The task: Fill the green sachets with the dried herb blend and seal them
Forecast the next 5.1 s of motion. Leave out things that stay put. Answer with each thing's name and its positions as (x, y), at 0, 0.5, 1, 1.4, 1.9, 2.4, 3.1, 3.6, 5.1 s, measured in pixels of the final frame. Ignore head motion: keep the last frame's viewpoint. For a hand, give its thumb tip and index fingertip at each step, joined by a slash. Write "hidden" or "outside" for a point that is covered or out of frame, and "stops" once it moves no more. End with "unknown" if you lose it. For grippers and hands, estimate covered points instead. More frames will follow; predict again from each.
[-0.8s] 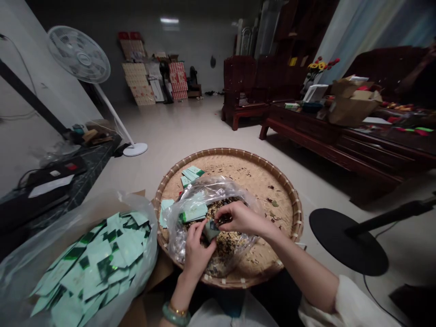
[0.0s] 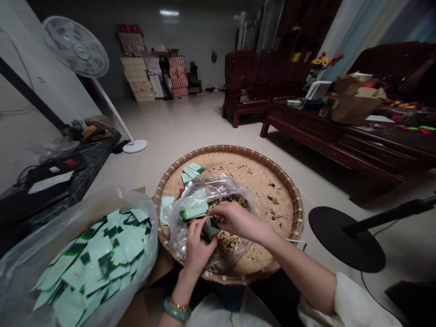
left hand: (212, 235)/(209, 217) (211, 236)/(207, 221) (211, 236)/(209, 219) (212, 236)/(208, 220) (209, 233)/(204, 218) (209, 234)/(205, 217) (210, 235)/(206, 219) (210, 236)/(205, 219) (217, 247)/(216, 236)
right hand: (221, 222)/(208, 219) (220, 234)/(217, 228) (221, 230)/(218, 230) (219, 224)/(210, 221) (218, 236)/(219, 231) (223, 220)/(219, 219) (214, 230)/(209, 231) (215, 240)/(211, 233) (225, 228)/(237, 234)

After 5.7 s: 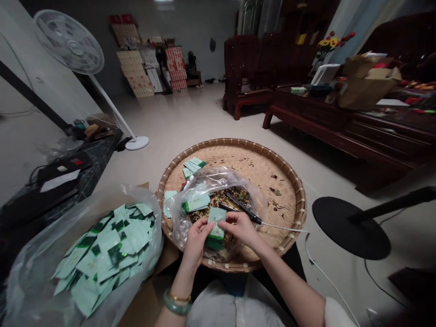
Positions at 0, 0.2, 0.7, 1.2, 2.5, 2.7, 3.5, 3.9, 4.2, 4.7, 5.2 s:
green sachet: (216, 227) (216, 228) (209, 233) (215, 234) (215, 233) (215, 234) (214, 231) (215, 228) (216, 228) (213, 237) (214, 236)
left hand: (215, 224)/(212, 223) (212, 221)/(211, 224) (213, 234)/(217, 226) (210, 241)/(218, 223) (222, 236)/(220, 224) (222, 237)/(221, 224) (215, 226)/(214, 231) (221, 226)/(220, 221) (225, 230)/(222, 225) (219, 237)/(220, 230) (211, 234)/(214, 217)
right hand: (218, 224)/(220, 228) (219, 222)/(223, 229) (224, 234)/(220, 237) (221, 233)/(218, 232) (226, 225)/(222, 230) (225, 225)/(226, 228) (216, 228)/(217, 221) (218, 214)/(222, 216) (217, 215)/(223, 220) (231, 244)/(225, 243) (223, 234)/(220, 231)

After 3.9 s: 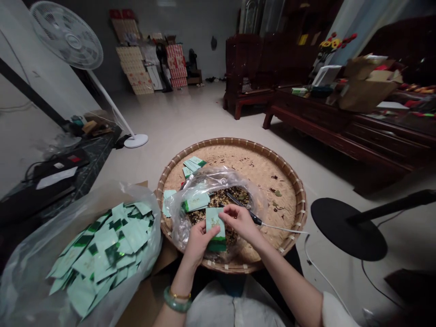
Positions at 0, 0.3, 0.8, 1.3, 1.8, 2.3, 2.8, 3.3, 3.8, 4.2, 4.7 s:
green sachet: (215, 228) (216, 228) (214, 238) (214, 237) (210, 234) (210, 234) (210, 233) (210, 233) (215, 234) (213, 228) (210, 226)
black handheld heat sealer: (243, 207) (243, 207) (243, 207) (243, 207) (243, 207) (243, 207) (243, 207) (243, 207) (243, 207) (236, 203) (238, 198)
left hand: (221, 227)/(220, 222) (225, 230)/(222, 225) (219, 237)/(220, 230) (211, 235)/(214, 218) (215, 235)/(214, 217) (217, 235)/(215, 218) (217, 234)/(215, 219) (215, 233)/(214, 227) (215, 224)/(220, 227) (223, 230)/(221, 226) (220, 230)/(217, 227)
right hand: (218, 215)/(222, 216) (218, 216)/(223, 220) (233, 246)/(227, 245) (223, 235)/(220, 232) (225, 229)/(223, 228) (227, 228)/(222, 229) (221, 228)/(219, 227) (222, 217)/(217, 205) (218, 216)/(220, 219) (236, 209)/(236, 196) (238, 207)/(235, 195)

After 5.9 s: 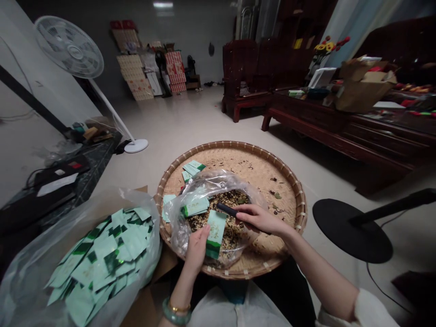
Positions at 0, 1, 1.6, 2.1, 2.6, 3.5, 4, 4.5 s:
green sachet: (215, 233) (218, 238) (217, 239) (216, 235) (220, 246) hidden hidden hidden
green sachet: hidden hidden hidden hidden hidden (200, 205) (205, 207) (215, 237)
left hand: (210, 226)/(218, 234) (215, 226)/(217, 241) (215, 227)/(217, 242) (211, 228)/(215, 241) (214, 234)/(216, 246) (197, 209)/(198, 202) (200, 210)/(204, 208) (216, 222)/(211, 220)
right hand: (234, 216)/(228, 213) (228, 220)/(227, 224) (229, 222)/(229, 226) unknown

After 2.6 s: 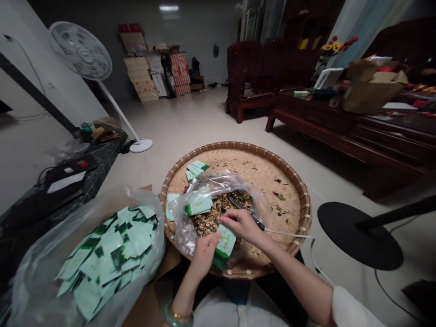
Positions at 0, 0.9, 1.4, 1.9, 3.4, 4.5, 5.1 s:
green sachet: hidden (203, 204) (208, 207) (219, 236) (221, 225) (195, 223) (193, 221)
left hand: (217, 233)/(219, 245) (200, 209)/(201, 202) (203, 209)/(207, 208) (219, 222)/(214, 219) (211, 224)/(207, 211) (201, 227)/(197, 218) unknown
right hand: (221, 216)/(225, 224) (229, 219)/(226, 222) (226, 221)/(221, 211) (228, 222)/(221, 208) (229, 217)/(221, 229) (231, 246)/(221, 220) (211, 233)/(208, 221)

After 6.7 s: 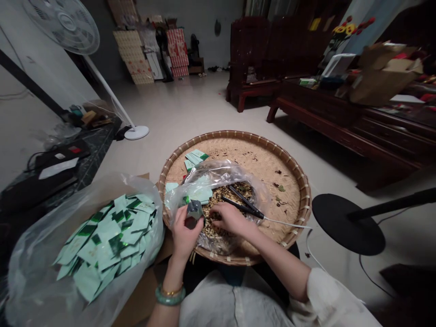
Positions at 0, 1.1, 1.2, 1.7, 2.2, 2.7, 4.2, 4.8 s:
green sachet: (193, 212) (207, 211) (211, 211) (213, 215) (213, 214) (211, 219) (215, 213) (219, 218)
left hand: (200, 216)/(196, 207) (208, 217)/(205, 201) (210, 218)/(208, 200) (215, 218)/(214, 200) (215, 219)/(213, 201) (213, 222)/(213, 205) (217, 221)/(210, 201) (220, 227)/(219, 219)
right hand: (215, 223)/(210, 218) (227, 205)/(223, 202) (229, 202)/(224, 198) (224, 210)/(214, 206) (223, 209)/(212, 203) (221, 216)/(212, 211) (225, 211)/(225, 216) (223, 215)/(224, 216)

